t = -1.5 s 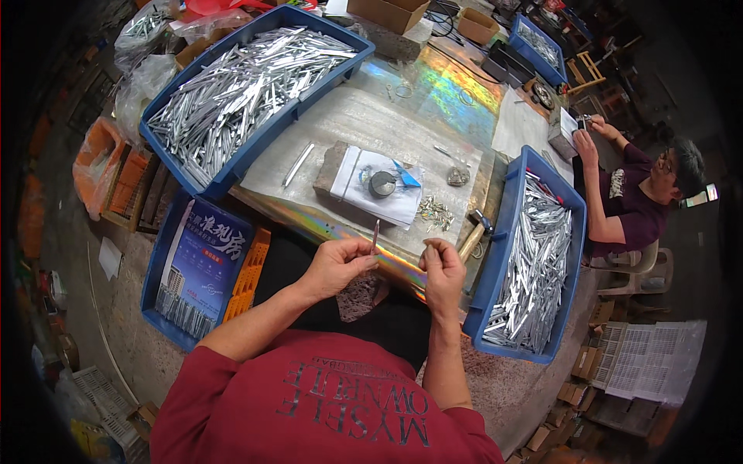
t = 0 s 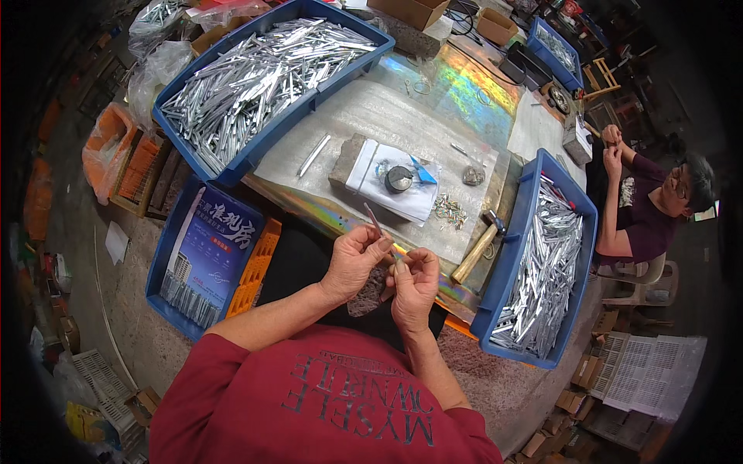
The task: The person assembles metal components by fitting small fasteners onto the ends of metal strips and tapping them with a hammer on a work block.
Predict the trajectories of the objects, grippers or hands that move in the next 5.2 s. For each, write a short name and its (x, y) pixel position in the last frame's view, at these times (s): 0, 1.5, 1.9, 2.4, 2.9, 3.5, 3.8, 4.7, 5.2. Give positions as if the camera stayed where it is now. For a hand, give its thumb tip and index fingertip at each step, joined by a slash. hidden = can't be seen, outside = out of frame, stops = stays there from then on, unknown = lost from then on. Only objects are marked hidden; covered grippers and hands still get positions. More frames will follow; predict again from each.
wooden-handled hammer: (479, 246) (479, 246) (479, 246) (479, 246) (479, 246) (484, 240) (489, 242) (475, 192) (486, 208)
silver metal strip: (380, 229) (387, 154) (388, 156) (411, 172) (410, 183) (410, 194) stops
small metal fastener: (405, 259) (414, 265) (412, 266) (419, 166) hidden hidden hidden hidden hidden
left hand: (387, 238)/(389, 239) (397, 166)/(397, 166) (397, 167)/(396, 167) (408, 183)/(408, 175) (404, 179)/(404, 173) (408, 184)/(406, 176) stops
right hand: (400, 261)/(411, 251) (408, 267)/(409, 254) (410, 267)/(409, 254) (421, 172)/(424, 165) (404, 199)/(411, 185) (471, 249)/(485, 240) (475, 252)/(484, 243) (475, 240)/(493, 202) (475, 249)/(493, 217)

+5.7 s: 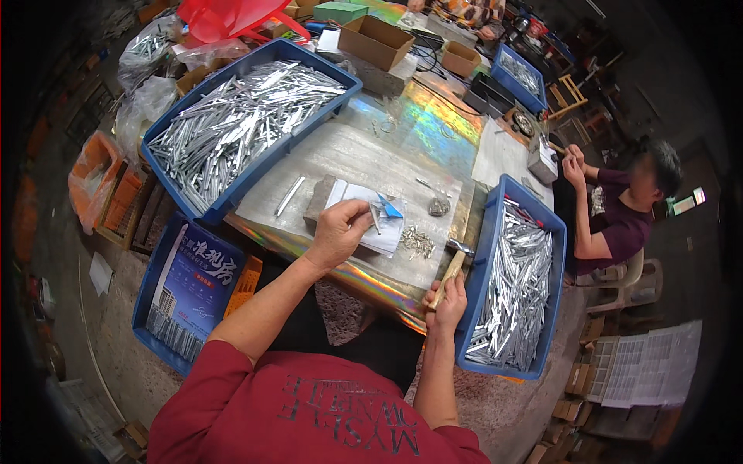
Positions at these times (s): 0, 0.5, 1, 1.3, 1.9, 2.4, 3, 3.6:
silver metal strip: (375, 218) (369, 253) (391, 295) (391, 294) (285, 191) stops
left hand: (371, 216)/(369, 211) (367, 255)/(365, 251) (384, 296)/(384, 287) (382, 295)/(379, 287) (283, 200)/(276, 201) (279, 183)/(274, 180) (237, 162)/(234, 161) (305, 230)/(305, 230)
right hand: (452, 277)/(456, 265) (434, 286)/(452, 274) (388, 297)/(397, 289) (403, 289)/(402, 288) (401, 277)/(395, 271) (402, 284)/(393, 282) (393, 290)/(386, 287) (382, 290)/(375, 287)

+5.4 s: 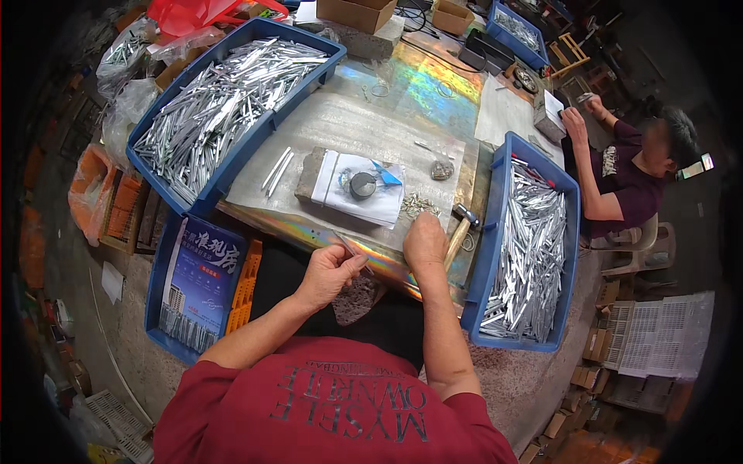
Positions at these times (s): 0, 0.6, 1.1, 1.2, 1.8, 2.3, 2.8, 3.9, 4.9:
small metal fastener: hidden (423, 233) (386, 259) (384, 259) (384, 261) (394, 263) (392, 264) (390, 256) (376, 258)
left hand: (363, 257)/(365, 258) (359, 246)/(364, 248) (362, 242)/(368, 243) (361, 243)/(367, 244) (359, 245)/(366, 249) (361, 247)/(368, 250) (365, 251)/(370, 255) (357, 243)/(362, 242) (356, 243)/(361, 243)
right hand: (419, 224)/(422, 223) (422, 235)/(421, 233) (386, 267)/(392, 252) (382, 267)/(388, 252) (381, 269)/(388, 253) (380, 269)/(391, 253) (381, 269)/(393, 253) (381, 261)/(388, 245) (376, 260)/(373, 267)

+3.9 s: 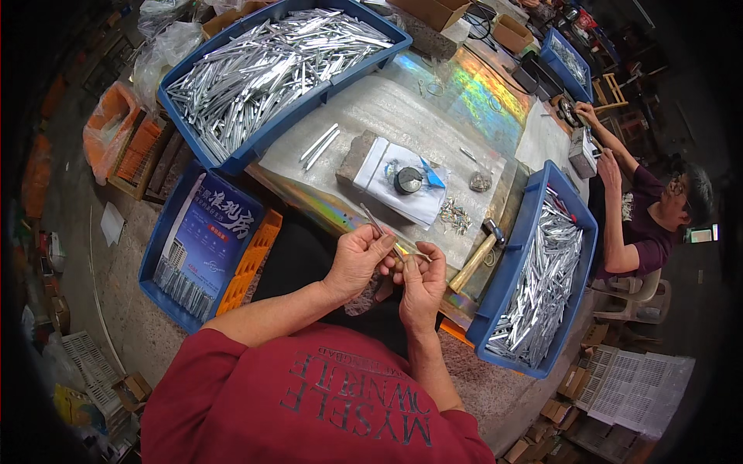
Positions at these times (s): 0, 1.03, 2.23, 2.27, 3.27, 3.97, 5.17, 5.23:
wooden-handled hammer: (478, 254) (478, 254) (478, 254) (478, 254) (478, 254) (484, 240) (534, 217) (449, 206)
silver metal strip: (380, 230) (378, 228) (396, 158) (396, 158) (415, 172) (417, 195) (424, 198) (424, 199)
small metal fastener: (420, 255) (405, 255) hidden hidden hidden hidden hidden hidden
left hand: (391, 236)/(395, 236) (390, 236)/(394, 236) (407, 168)/(406, 169) (407, 168)/(407, 169) (415, 186)/(414, 178) (420, 182)/(416, 175) (421, 185)/(421, 181) (421, 185)/(422, 181)
right hand: (410, 259)/(420, 244) (405, 257)/(400, 263) (412, 265)/(404, 266) (412, 265)/(404, 266) (419, 173)/(424, 164) (459, 241)/(476, 224) (482, 249)/(514, 211) (468, 244)/(491, 205)

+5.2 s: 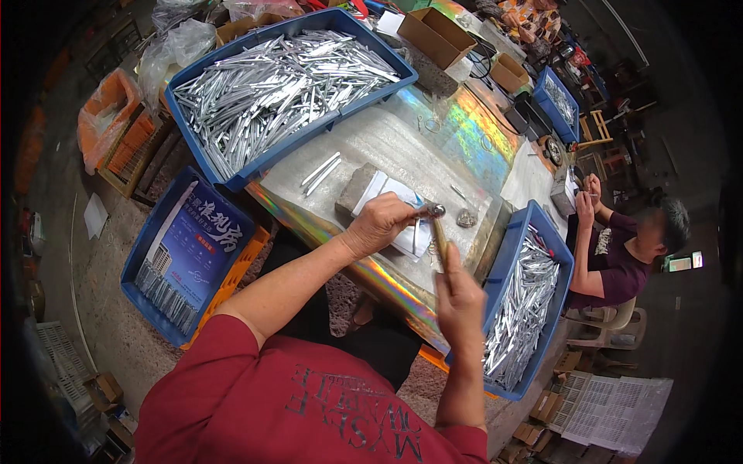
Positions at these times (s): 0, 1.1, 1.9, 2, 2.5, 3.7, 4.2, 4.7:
wooden-handled hammer: (441, 241) (465, 276) (461, 274) stops
silver metal strip: (416, 232) (413, 223) (413, 209) (402, 206) (402, 295) (325, 171) stops
left hand: (414, 219)/(415, 215) (413, 216)/(412, 211) (412, 198)/(409, 195) (405, 200)/(401, 199) (394, 289)/(394, 282) (320, 181)/(314, 180) (311, 154)/(305, 152) (265, 130)/(266, 128)
right hand: (456, 277)/(480, 243) (460, 284)/(465, 271) (448, 284)/(454, 275) (449, 286)/(458, 278) (400, 301)/(413, 288) (419, 291)/(413, 282) (415, 297)/(406, 290) (406, 297)/(398, 292)

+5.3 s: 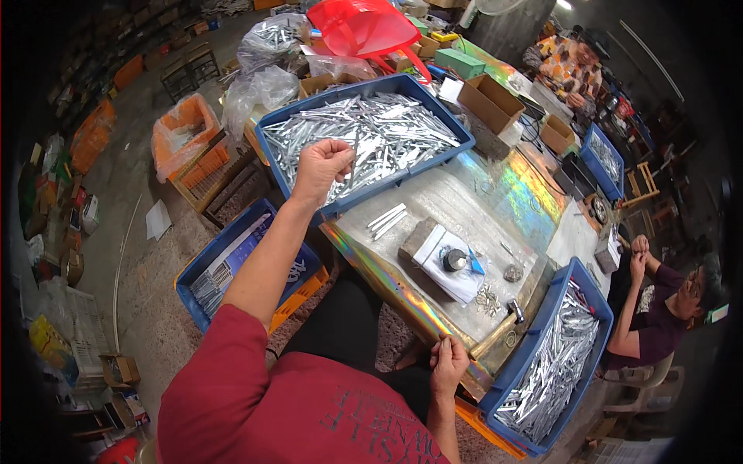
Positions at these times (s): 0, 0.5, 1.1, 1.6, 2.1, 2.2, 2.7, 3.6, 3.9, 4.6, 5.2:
silver metal strip: (354, 157) (437, 292) (439, 295) (431, 296) (432, 300) (437, 303) (440, 306) (426, 295) (425, 297) (423, 299) (424, 293)
left hand: (357, 153)/(355, 152) (436, 288)/(436, 284) (436, 313)/(435, 313) (430, 316)/(433, 313) (435, 315)/(436, 318) (439, 319)/(440, 322) (440, 324)/(437, 328) (435, 308)/(439, 308) stops
right hand: (448, 338)/(440, 334) (425, 316)/(419, 315) (481, 311)/(483, 311) (477, 312)/(479, 311) (478, 318)/(475, 321) (472, 321)/(467, 324) (448, 325)/(442, 329) (451, 322)/(442, 330) (449, 322)/(439, 328) (451, 322)/(441, 324) (449, 318)/(442, 321)

